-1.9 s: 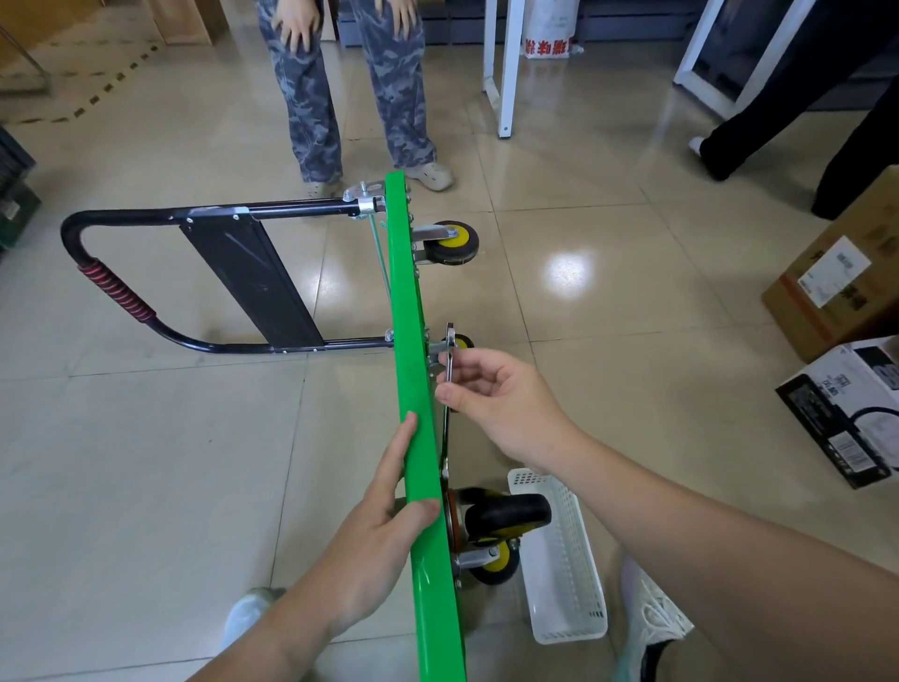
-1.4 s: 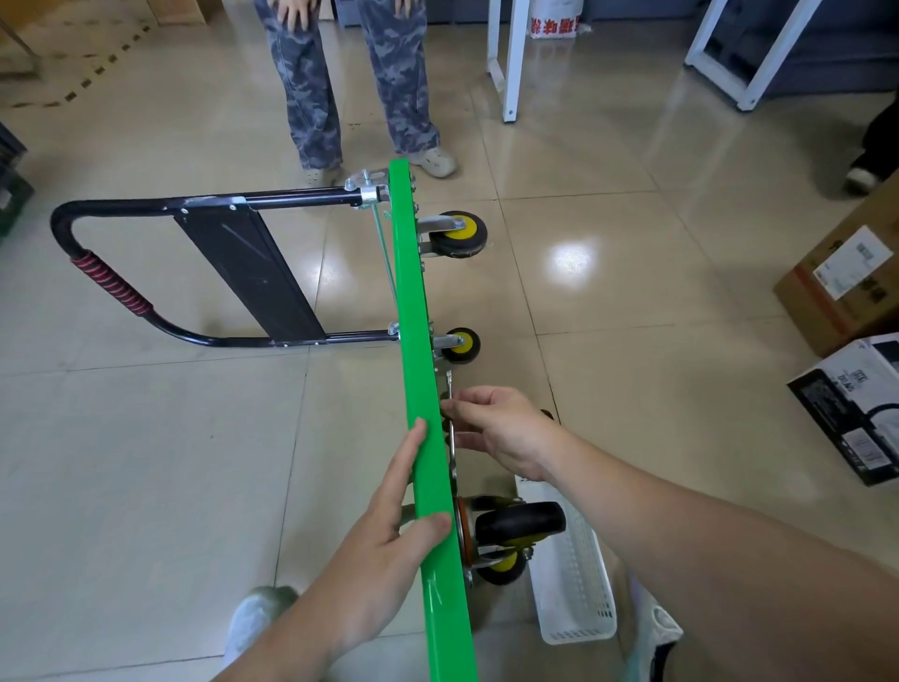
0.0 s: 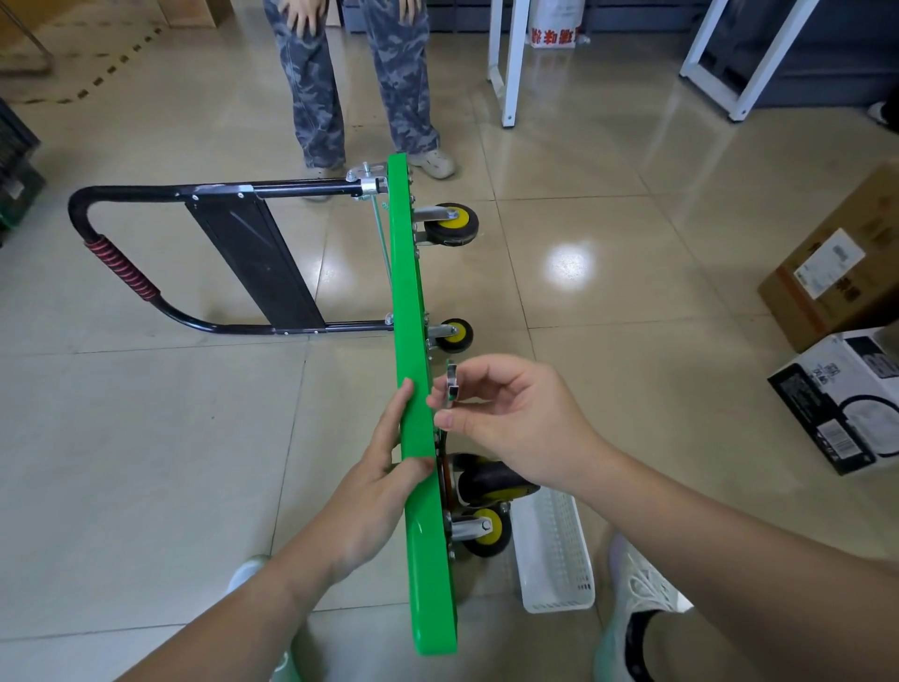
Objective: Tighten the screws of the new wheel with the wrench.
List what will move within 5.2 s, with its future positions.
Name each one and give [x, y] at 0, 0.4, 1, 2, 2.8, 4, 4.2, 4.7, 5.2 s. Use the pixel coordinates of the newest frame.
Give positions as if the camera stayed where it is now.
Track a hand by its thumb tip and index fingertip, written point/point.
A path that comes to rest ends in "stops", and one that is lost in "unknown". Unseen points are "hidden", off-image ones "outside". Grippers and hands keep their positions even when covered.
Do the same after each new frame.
silver metal wrench: [448, 408] [442, 414] [447, 405] [439, 365] [436, 387] [463, 360] [460, 362] [448, 405] [435, 406]
right hand: [440, 421]/[439, 388] [434, 430]/[436, 394] [434, 427]/[437, 392] [428, 359]/[432, 338] [428, 360]/[420, 365] [463, 343]/[459, 327] [457, 356]/[460, 334] [438, 425]/[437, 395] [418, 409]/[425, 391]

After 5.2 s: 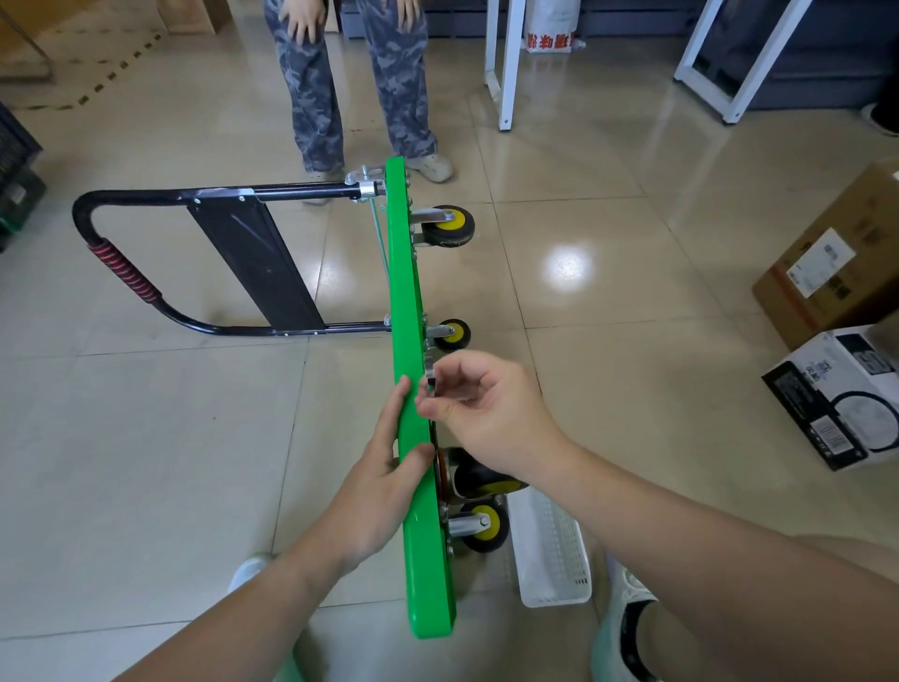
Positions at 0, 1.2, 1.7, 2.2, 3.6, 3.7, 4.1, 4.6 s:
silver metal wrench: [431, 398] [435, 362] [434, 361] [452, 352] [457, 462] [461, 479] [474, 524] [454, 456]
left hand: [429, 438]/[414, 368] [436, 443]/[409, 367] [440, 445]/[412, 368] [430, 434]/[403, 366] [429, 440]/[406, 380] [428, 442]/[404, 380] [427, 449]/[404, 384] [433, 449]/[407, 389]
right hand: [416, 402]/[422, 384] [418, 338]/[423, 334] [417, 330]/[422, 336] [447, 333]/[448, 325] [438, 488]/[450, 461] [439, 507]/[450, 479] [466, 524]/[467, 503] [437, 475]/[440, 451]

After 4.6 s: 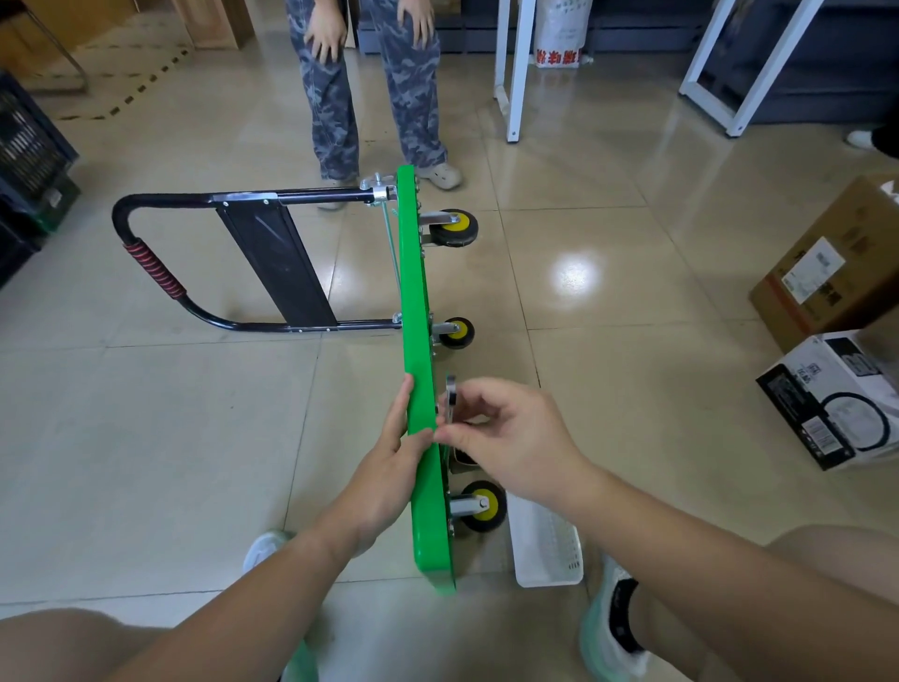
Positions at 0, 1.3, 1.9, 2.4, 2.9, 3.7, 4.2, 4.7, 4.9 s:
silver metal wrench: [451, 418] [446, 400] [482, 458] [464, 507] [449, 403] [486, 452] [469, 487] [452, 398] [450, 393]
left hand: [434, 419]/[413, 366] [425, 442]/[420, 388] [424, 442]/[420, 386] [421, 458]/[417, 403] stops
right hand: [436, 433]/[440, 413] [434, 402]/[437, 379] [468, 483]/[473, 455] [470, 501]/[454, 487] [433, 414]/[434, 389] [469, 478]/[475, 451] [453, 504]/[453, 476] [439, 406]/[441, 377] [440, 395]/[442, 373]

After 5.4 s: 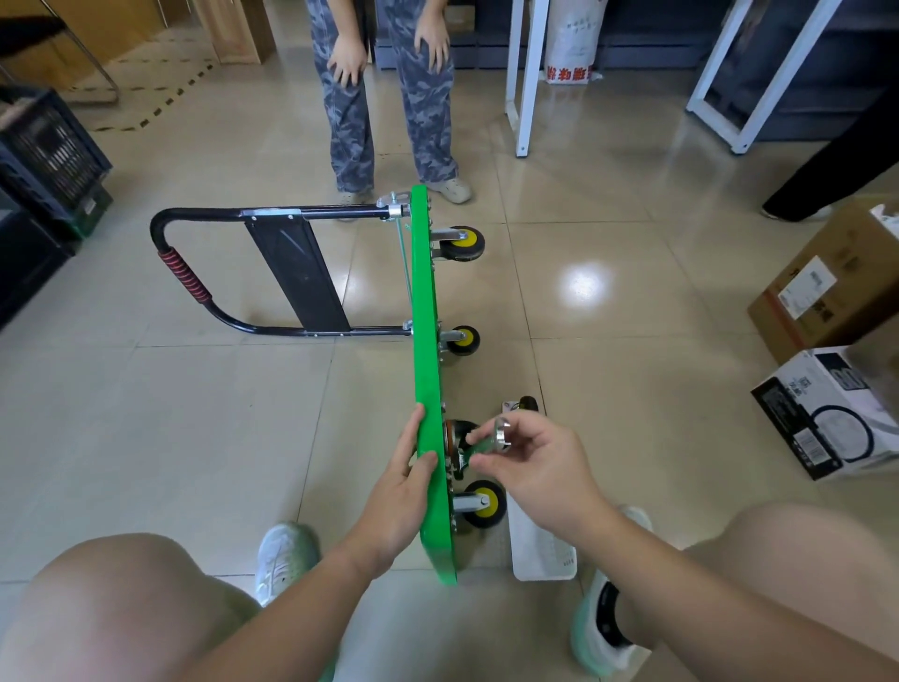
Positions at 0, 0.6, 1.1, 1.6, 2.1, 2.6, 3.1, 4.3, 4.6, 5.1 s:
silver metal wrench: [489, 440] [474, 483] [454, 401] [481, 398] [473, 477] [454, 426] [458, 396] [453, 411] [452, 401] [484, 411]
right hand: [474, 466]/[480, 442] [463, 490]/[461, 471] [444, 413]/[446, 390] [472, 404]/[477, 381] [463, 490]/[462, 468] [444, 444]/[443, 424] [450, 390]/[454, 377] [445, 417]/[445, 391] [443, 396]/[446, 377] [477, 430]/[480, 403]

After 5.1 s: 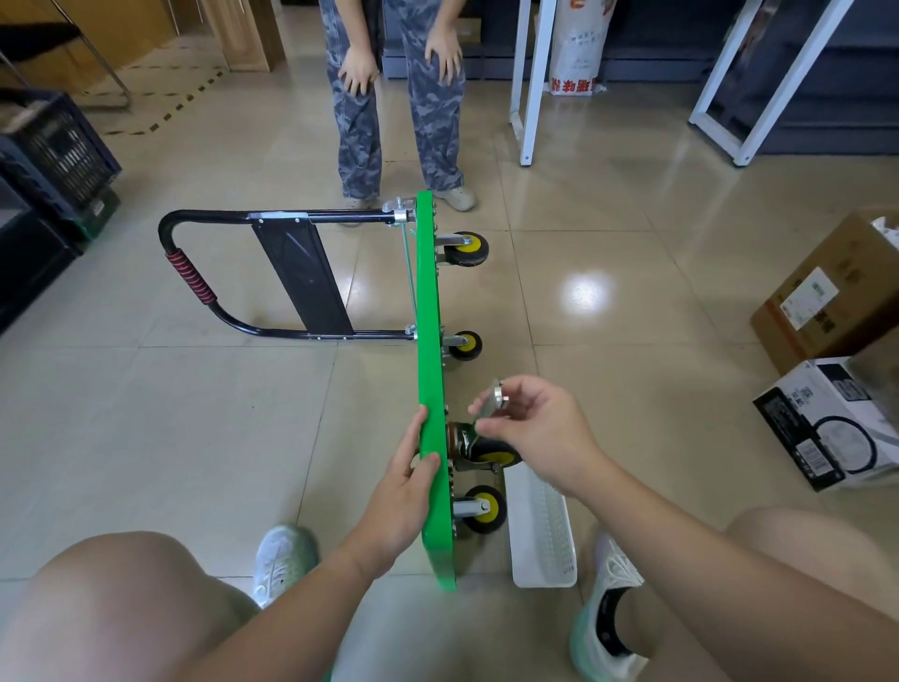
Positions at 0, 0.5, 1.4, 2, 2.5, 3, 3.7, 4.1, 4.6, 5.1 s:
silver metal wrench: [486, 412] [472, 477] [458, 400] [484, 453] [468, 471] [474, 463] [452, 439] [456, 415] [464, 392] [489, 459]
right hand: [479, 431]/[482, 404] [461, 491]/[461, 471] [450, 390]/[452, 376] [472, 475]/[478, 451] [460, 478]/[455, 461] [460, 474]/[463, 459] [441, 457]/[438, 438] [445, 421]/[443, 401] [457, 375]/[461, 364] [477, 478]/[483, 455]

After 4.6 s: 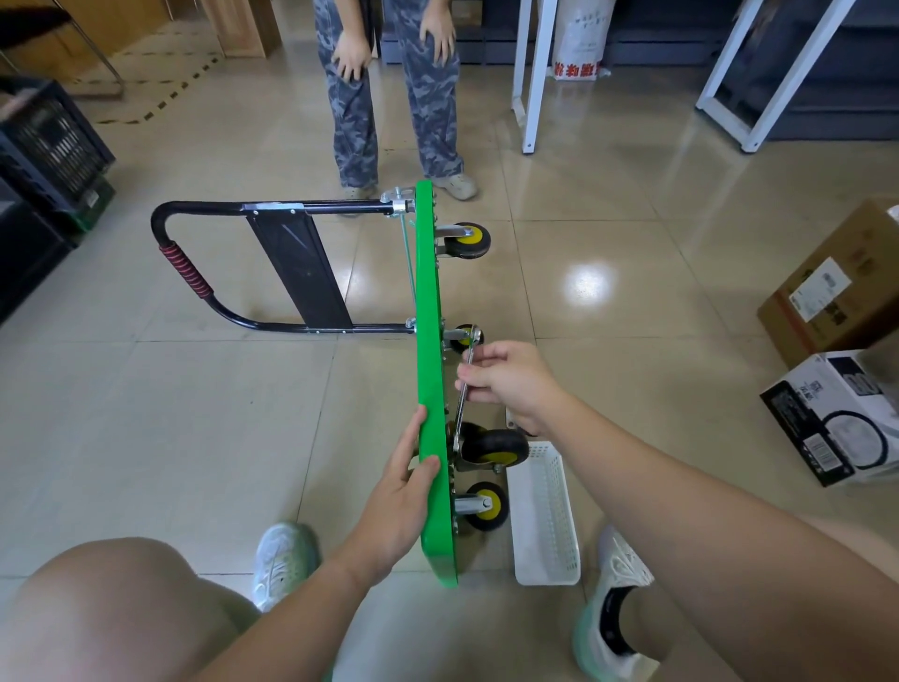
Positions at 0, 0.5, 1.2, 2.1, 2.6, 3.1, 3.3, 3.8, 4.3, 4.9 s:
silver metal wrench: [465, 392] [490, 463] [460, 473] [448, 436] [455, 402] [492, 446] [483, 479] [455, 469] [452, 411] [473, 390]
right hand: [458, 374]/[462, 362] [478, 483]/[485, 459] [460, 475]/[450, 467] [440, 446]/[440, 429] [444, 387]/[448, 375] [477, 465]/[485, 440] [478, 490]/[479, 471] [455, 476]/[448, 468] [442, 410]/[448, 386] [468, 381]/[476, 363]

